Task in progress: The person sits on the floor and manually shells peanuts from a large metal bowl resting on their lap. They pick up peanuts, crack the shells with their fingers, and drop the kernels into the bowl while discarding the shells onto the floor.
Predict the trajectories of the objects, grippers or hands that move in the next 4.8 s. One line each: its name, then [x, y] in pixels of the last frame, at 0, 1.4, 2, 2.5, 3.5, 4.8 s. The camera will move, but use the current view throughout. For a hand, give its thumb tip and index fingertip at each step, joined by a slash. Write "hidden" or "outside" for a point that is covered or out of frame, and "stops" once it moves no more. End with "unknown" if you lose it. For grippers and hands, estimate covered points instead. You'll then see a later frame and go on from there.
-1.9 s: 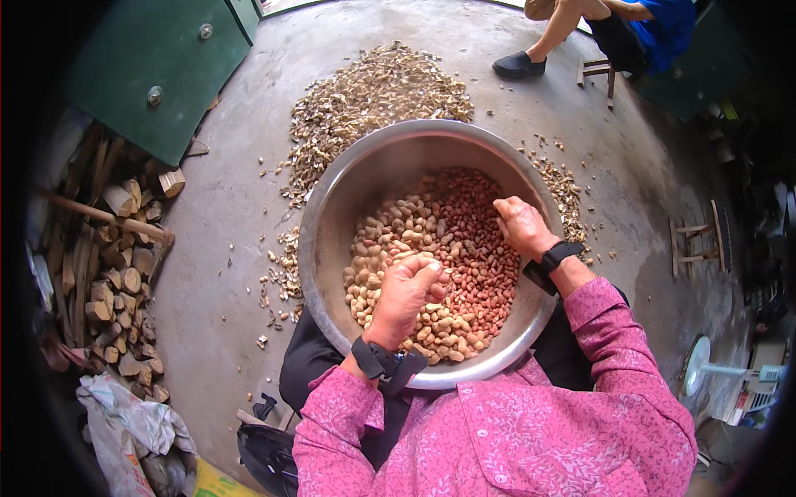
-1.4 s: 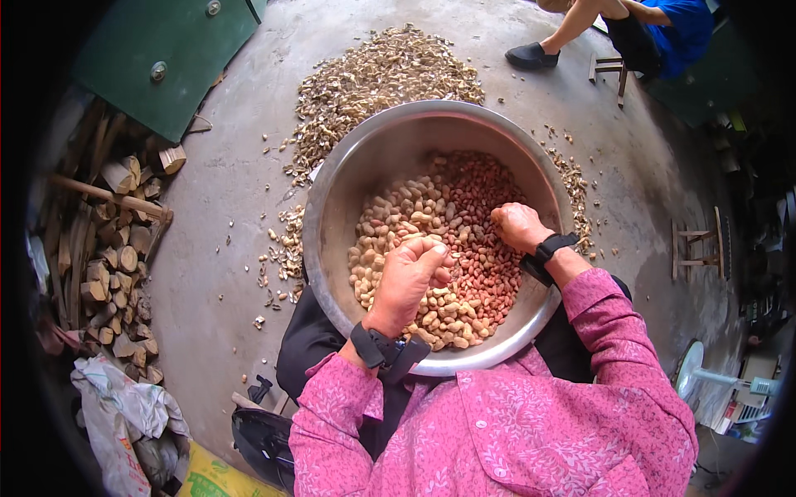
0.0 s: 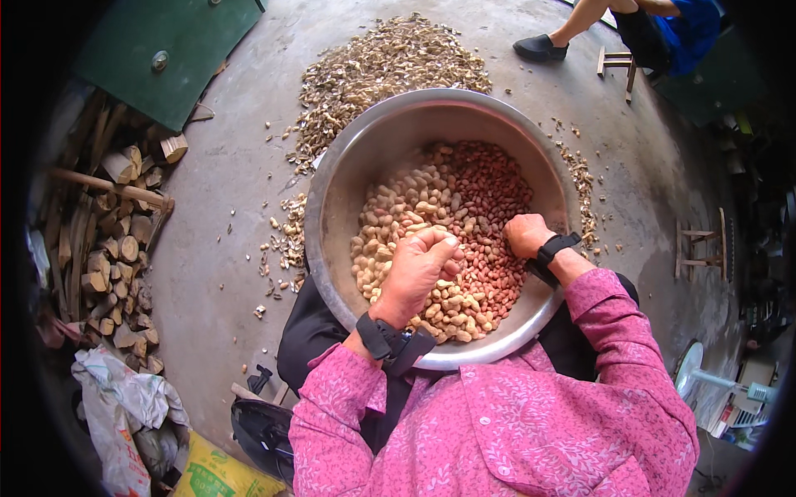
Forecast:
left hand: [453, 237]/[457, 245] [458, 239]/[462, 247] [467, 246]/[471, 248] [469, 249]/[468, 243] [477, 261]/[479, 253] [476, 254]/[483, 246]
right hand: [517, 242]/[516, 240] [491, 252]/[489, 239] [481, 250]/[469, 223] [485, 253]/[478, 245] [480, 261]/[478, 277] [486, 227]/[472, 236]

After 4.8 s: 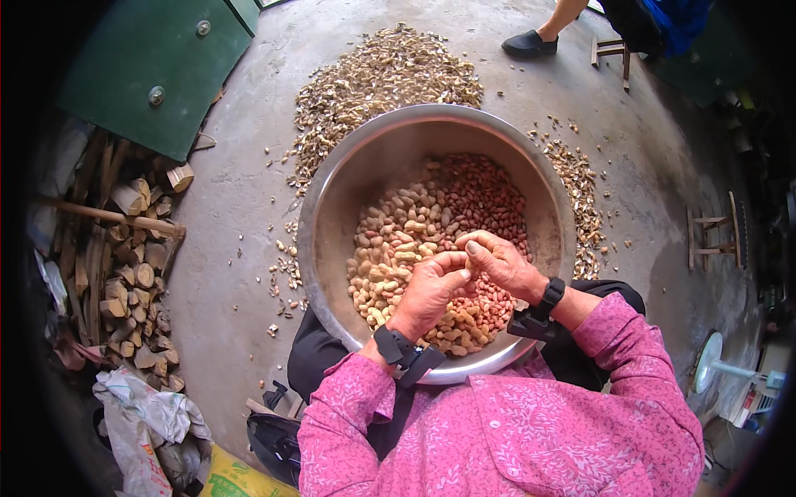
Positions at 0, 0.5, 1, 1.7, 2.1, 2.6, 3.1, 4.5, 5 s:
peanut pod: [469, 261] [470, 269] [471, 271] [466, 271] [462, 274] [462, 253] [457, 256] [483, 250] [494, 226]
left hand: [466, 269]/[474, 260] [476, 271]/[481, 268] [472, 273]/[476, 273] [468, 274]/[472, 269] [460, 274]/[463, 275] [461, 262]/[454, 251] [460, 266]/[456, 255] [461, 263]/[455, 256] [467, 269]/[465, 255]
right hand: [474, 242]/[464, 250] [475, 266]/[441, 257] [466, 297]/[439, 244] [459, 296]/[431, 242] [446, 291]/[423, 266] [480, 226]/[458, 242] [457, 249]/[457, 270] [489, 232]/[491, 251] [497, 213]/[497, 226]

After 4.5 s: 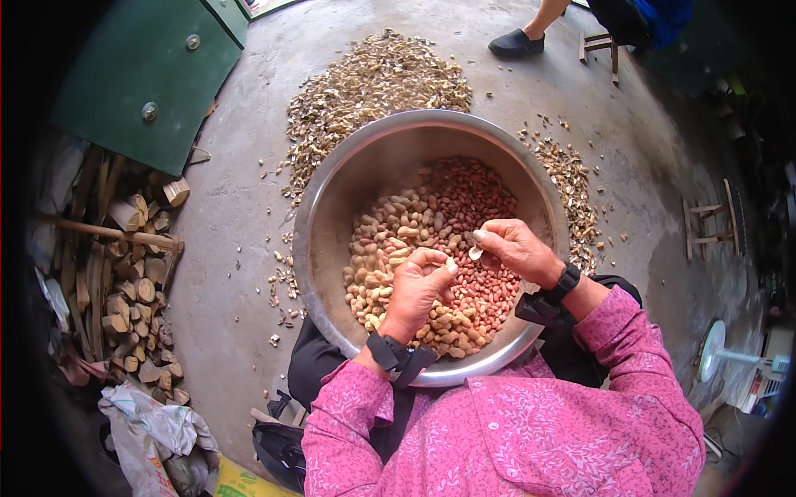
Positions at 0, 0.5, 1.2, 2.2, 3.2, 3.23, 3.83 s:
peanut pod: [475, 252] [485, 228] hidden hidden hidden hidden hidden
peanut pod: hidden hidden hidden [451, 268] [453, 275] [453, 275] [458, 282]
left hand: [454, 266]/[448, 260] [461, 272]/[458, 259] [447, 262]/[447, 263] [447, 263]/[448, 261] [455, 273]/[456, 267] [454, 273]/[456, 268] [459, 283]/[459, 282]
right hand: [480, 234]/[484, 253] [488, 215]/[489, 228] [485, 241]/[487, 233] [469, 271]/[461, 266] [459, 275]/[461, 281] [459, 277]/[461, 282] [459, 285]/[459, 289]

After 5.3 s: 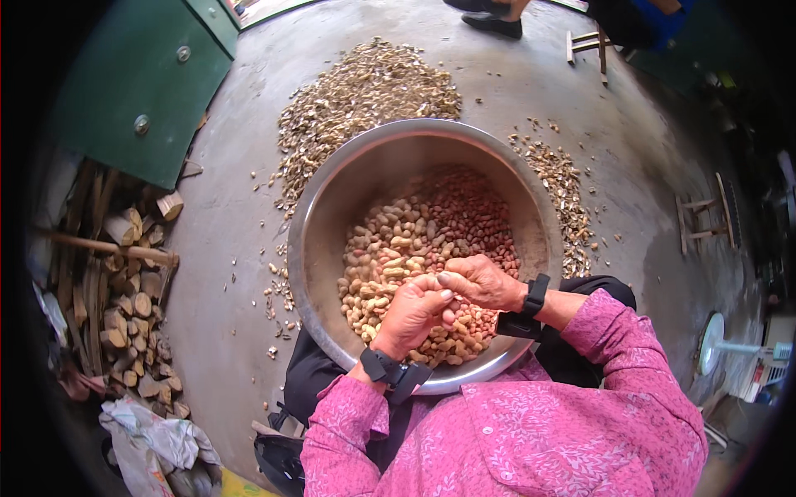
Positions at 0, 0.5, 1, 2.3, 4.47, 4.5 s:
left hand: [450, 291]/[453, 290] [442, 284]/[447, 283] [429, 289]/[431, 284] [454, 300]/[454, 294] [421, 326]/[419, 318] [421, 326]/[419, 319]
right hand: [444, 278]/[452, 288] [451, 270]/[458, 279] [454, 261]/[459, 280] [569, 222]/[564, 216] [437, 333]/[439, 333] [438, 331]/[439, 333]

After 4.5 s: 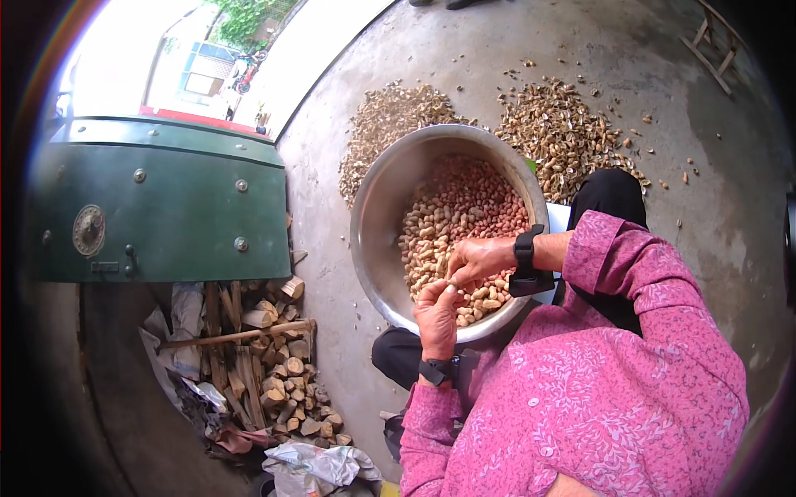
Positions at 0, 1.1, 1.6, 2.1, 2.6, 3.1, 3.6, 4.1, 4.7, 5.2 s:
peanut shell piece: hidden [450, 257] [444, 281] hidden hidden hidden hidden hidden hidden hidden
left hand: [450, 287]/[447, 282] [438, 288]/[438, 287] [447, 280]/[450, 278] [408, 277]/[412, 274] [382, 251]/[387, 248] [392, 236]/[397, 235] [398, 229]/[406, 229] [404, 230]/[409, 230] stops
right hand: [455, 286]/[464, 288] [460, 252]/[460, 251] [453, 285]/[453, 280] [491, 139]/[490, 145] [485, 238]/[487, 236] [487, 239]/[497, 243] [482, 260]/[488, 254] [473, 191]/[479, 196] [468, 220]/[468, 213] [473, 211]/[481, 213]

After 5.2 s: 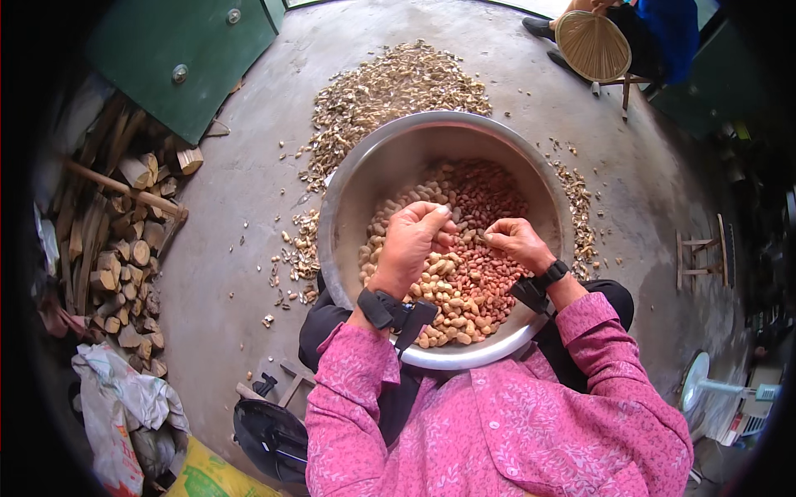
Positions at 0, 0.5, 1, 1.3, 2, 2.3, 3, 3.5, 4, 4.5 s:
left hand: [445, 207]/[447, 215] [450, 219]/[453, 227] [452, 218]/[454, 224] [464, 230]/[464, 231] [465, 244]/[464, 241] [472, 253]/[471, 245] [478, 263]/[477, 256] [477, 261]/[476, 259] stops
right hand: [487, 235]/[486, 240] [559, 177]/[554, 178] [481, 247]/[485, 235] [483, 246]/[477, 247] [478, 250]/[471, 255] [480, 247]/[473, 260] [478, 263]/[474, 272] [475, 261]/[474, 265] [474, 258]/[475, 269] [474, 249]/[478, 262]

